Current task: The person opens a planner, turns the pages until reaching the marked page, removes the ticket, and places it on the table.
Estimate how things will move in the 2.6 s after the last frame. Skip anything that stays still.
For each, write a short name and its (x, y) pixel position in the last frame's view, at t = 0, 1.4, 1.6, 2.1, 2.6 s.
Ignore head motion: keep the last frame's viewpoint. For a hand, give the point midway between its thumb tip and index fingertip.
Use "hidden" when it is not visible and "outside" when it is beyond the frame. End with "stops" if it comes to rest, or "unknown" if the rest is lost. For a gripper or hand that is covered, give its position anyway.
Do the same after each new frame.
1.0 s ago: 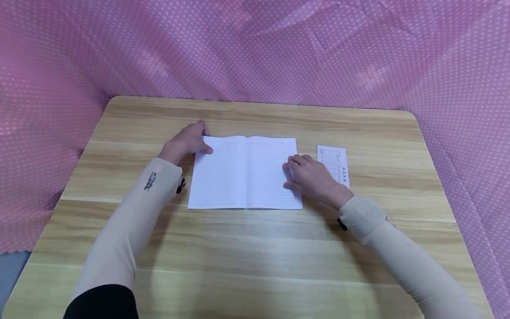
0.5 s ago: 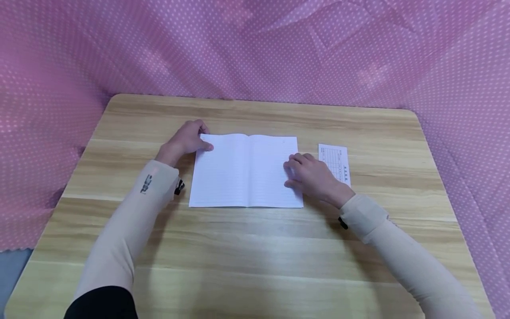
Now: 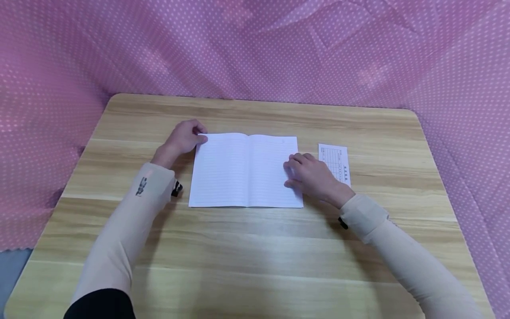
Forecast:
lined paper planner notebook: (247, 171) (267, 169) (273, 170) (276, 172) (276, 174)
left hand: (203, 135) (248, 110) (258, 113) (280, 121) (290, 129)
right hand: (282, 175) (282, 174) (285, 171) (303, 150) (305, 152)

